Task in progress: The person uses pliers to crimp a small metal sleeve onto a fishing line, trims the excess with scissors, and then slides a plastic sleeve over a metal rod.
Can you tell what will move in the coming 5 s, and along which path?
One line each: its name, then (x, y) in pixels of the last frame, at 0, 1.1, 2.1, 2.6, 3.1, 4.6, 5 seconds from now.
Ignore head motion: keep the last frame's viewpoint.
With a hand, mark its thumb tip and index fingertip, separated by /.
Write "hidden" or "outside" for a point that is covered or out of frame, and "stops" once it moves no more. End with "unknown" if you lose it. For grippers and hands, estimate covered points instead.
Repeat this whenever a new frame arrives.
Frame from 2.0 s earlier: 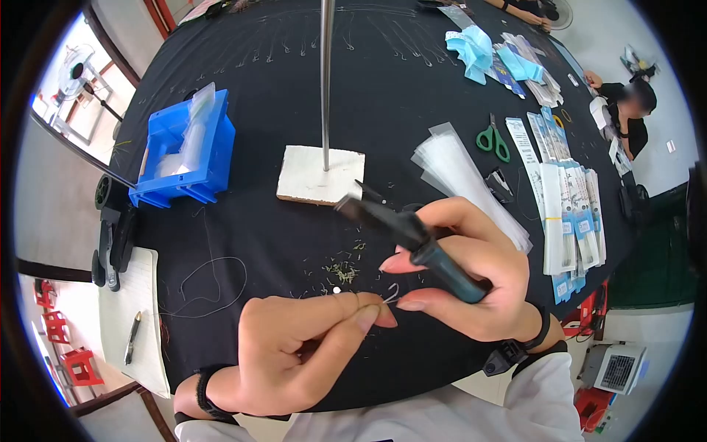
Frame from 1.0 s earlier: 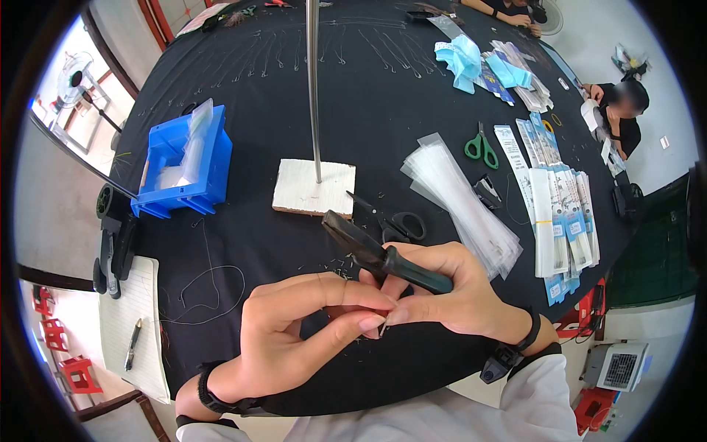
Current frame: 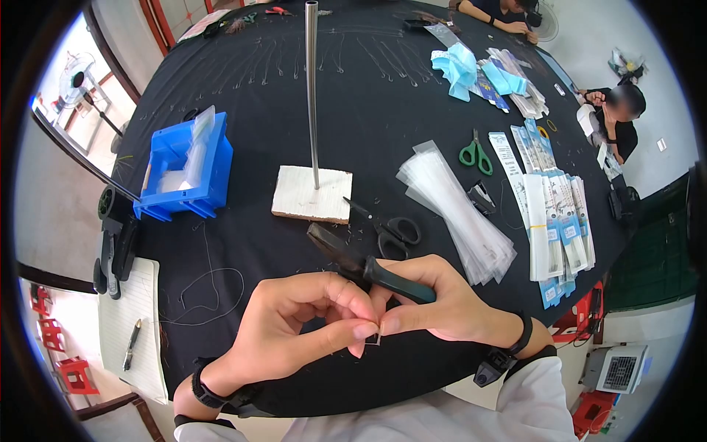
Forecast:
black pliers with blue-tipped handles: (362, 267) (384, 274) (372, 256) (370, 303) (396, 263) (367, 297) (375, 291)
fishing hook with line and sleeve: (379, 335) (365, 304) (285, 249) (311, 288) (350, 293) (302, 255) (316, 247)
left hand: (366, 330)/(374, 314) (348, 303)/(349, 289) (260, 253)/(264, 247) (292, 288)/(289, 278) (330, 306)/(325, 295) (286, 284)/(281, 279) (292, 277)/(285, 274)
right hand: (378, 331)/(371, 326) (382, 309)/(383, 289) (372, 315)/(351, 281) (355, 336)/(363, 309) (371, 320)/(369, 297) (371, 331)/(350, 307) (368, 318)/(369, 302)

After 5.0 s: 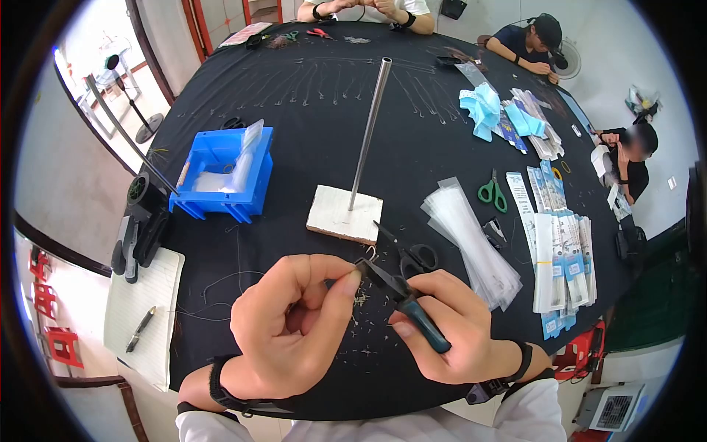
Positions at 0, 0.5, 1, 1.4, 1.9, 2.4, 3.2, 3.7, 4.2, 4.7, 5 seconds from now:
black pliers with blue-tipped handles: (405, 298) (412, 307) (416, 325) (414, 341) (425, 331) (426, 335) (424, 334) (416, 330) (410, 325) (418, 326) (418, 333)
fishing hook with line and sleeve: (369, 255) (372, 269) (371, 296) (371, 314) (368, 321) (366, 325) (373, 331) (374, 333) (373, 316) stops
left hand: (344, 277)/(342, 274) (370, 293)/(369, 248) (382, 319)/(383, 273) (381, 344)/(381, 288) (374, 344)/(378, 292) (373, 337)/(370, 299) (375, 354)/(366, 304) (378, 352)/(390, 303) (365, 336)/(397, 297) (364, 330)/(387, 287) (381, 333)/(388, 288)
right hand: (396, 321)/(400, 307) (418, 336)/(417, 347) (419, 361)/(422, 347) (416, 371)/(423, 351) (435, 365)/(422, 348) (428, 366)/(433, 344) (431, 361)/(434, 340) (421, 364)/(414, 340) (414, 358)/(409, 339) (417, 362)/(421, 337) (421, 365)/(425, 345)

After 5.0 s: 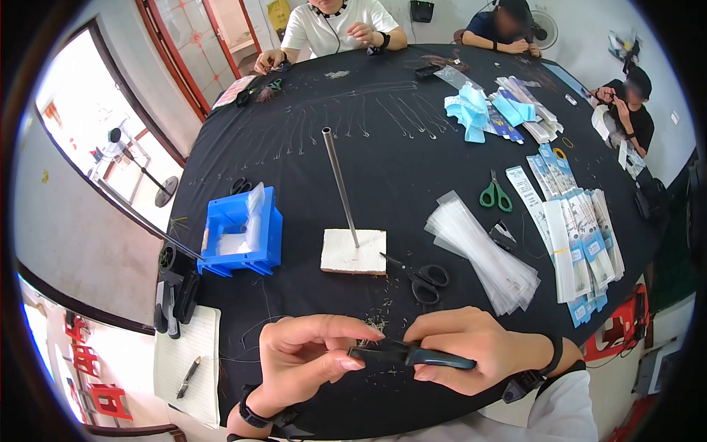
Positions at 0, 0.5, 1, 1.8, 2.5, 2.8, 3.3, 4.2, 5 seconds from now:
black pliers with blue-tipped handles: (409, 354) (410, 344) (414, 330) (407, 313) (408, 305) (408, 305) (412, 312) (416, 300) (408, 347)
fishing hook with line and sleeve: (355, 346) (351, 338) (362, 320) (345, 302) (349, 301) (351, 302) (363, 305) (369, 302) (373, 314)
left hand: (362, 359)/(367, 322) (356, 350)/(353, 314) (352, 340)/(352, 321) (334, 321)/(343, 312) (338, 319)/(350, 311) (340, 320)/(350, 311) (352, 323)/(359, 313) (351, 319)/(359, 311) (384, 362)/(389, 347)
right hand: (413, 381)/(418, 363) (418, 373)/(417, 360) (415, 353)/(426, 339) (405, 340)/(418, 318) (407, 335)/(417, 308) (407, 334)/(416, 309) (411, 332)/(432, 316) (424, 315)/(418, 330) (418, 355)/(421, 345)

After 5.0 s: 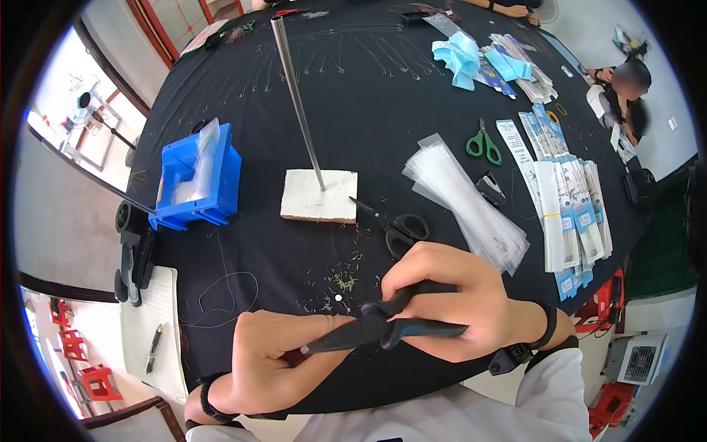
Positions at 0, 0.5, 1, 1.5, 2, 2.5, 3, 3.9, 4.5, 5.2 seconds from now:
black pliers with blue-tipped handles: (383, 322) (390, 262) (385, 269) (389, 281) (399, 273) (399, 273) (394, 242) (372, 329) (374, 301) (360, 276)
fishing hook with line and sleeve: (337, 275) (340, 284) (314, 259) (331, 274) (331, 295) (341, 279) (359, 295) (363, 314) (366, 325) (338, 298)
left hand: (352, 339)/(359, 321) (318, 295)/(331, 285) (294, 279)/(308, 272) (316, 289)/(325, 276) (318, 290)/(333, 291) (322, 290)/(336, 282) (335, 305)/(348, 303) (341, 343)/(355, 324) (355, 333)/(359, 315) (324, 296)/(327, 291)
right hand: (396, 332)/(401, 319) (388, 299)/(389, 271) (389, 292)/(385, 249) (385, 308)/(406, 286) (399, 292)/(418, 276) (402, 288)/(422, 276) (389, 301)/(387, 277) (396, 342)/(388, 331) (380, 334)/(380, 323) (372, 296)/(380, 286)

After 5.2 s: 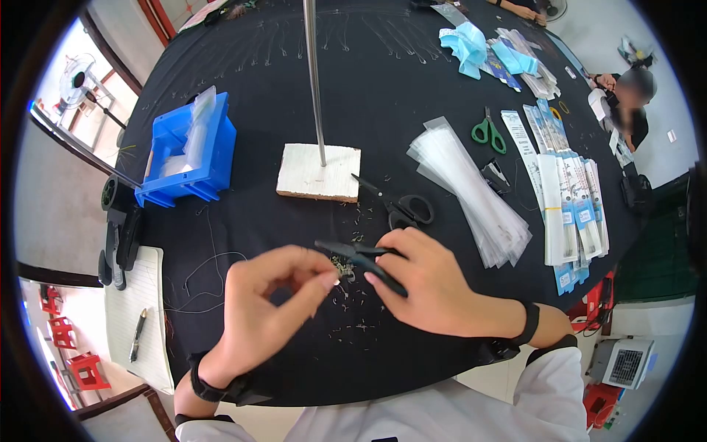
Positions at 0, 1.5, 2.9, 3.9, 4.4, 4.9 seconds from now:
black pliers with blue-tipped handles: (362, 259) (347, 293) stops
black scissors: (398, 207) (398, 207) (398, 207) (384, 244) (370, 255) (367, 253)
fishing hook with line and sleeve: (341, 281) (353, 261) (356, 260) (325, 239) stops
left hand: (326, 278)/(329, 273) (345, 263)/(349, 259) (348, 265)/(351, 260) (308, 236)/(315, 241) stops
right hand: (375, 281)/(384, 270) (361, 264)/(358, 269) (365, 259)/(359, 261) (387, 252)/(388, 259) (373, 297)/(373, 272) (377, 286)/(370, 270)

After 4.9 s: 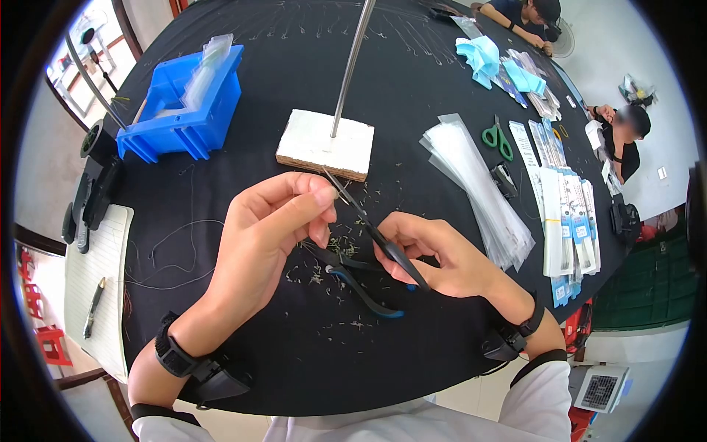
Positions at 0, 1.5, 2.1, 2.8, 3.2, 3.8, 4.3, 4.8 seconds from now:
black scissors: (377, 234) (378, 241) (377, 239) (375, 237) (382, 207) (389, 191) stops
fishing hook with line and sleeve: (342, 198) hidden hidden hidden (347, 203) (371, 234) (389, 206) (425, 191)
right hand: (387, 274)/(379, 254) (387, 286)/(384, 263) (383, 281)/(385, 262) (380, 276)/(393, 265) (396, 237)/(406, 227) (389, 244)/(376, 260) (406, 210)/(399, 218) (434, 189)/(432, 195)

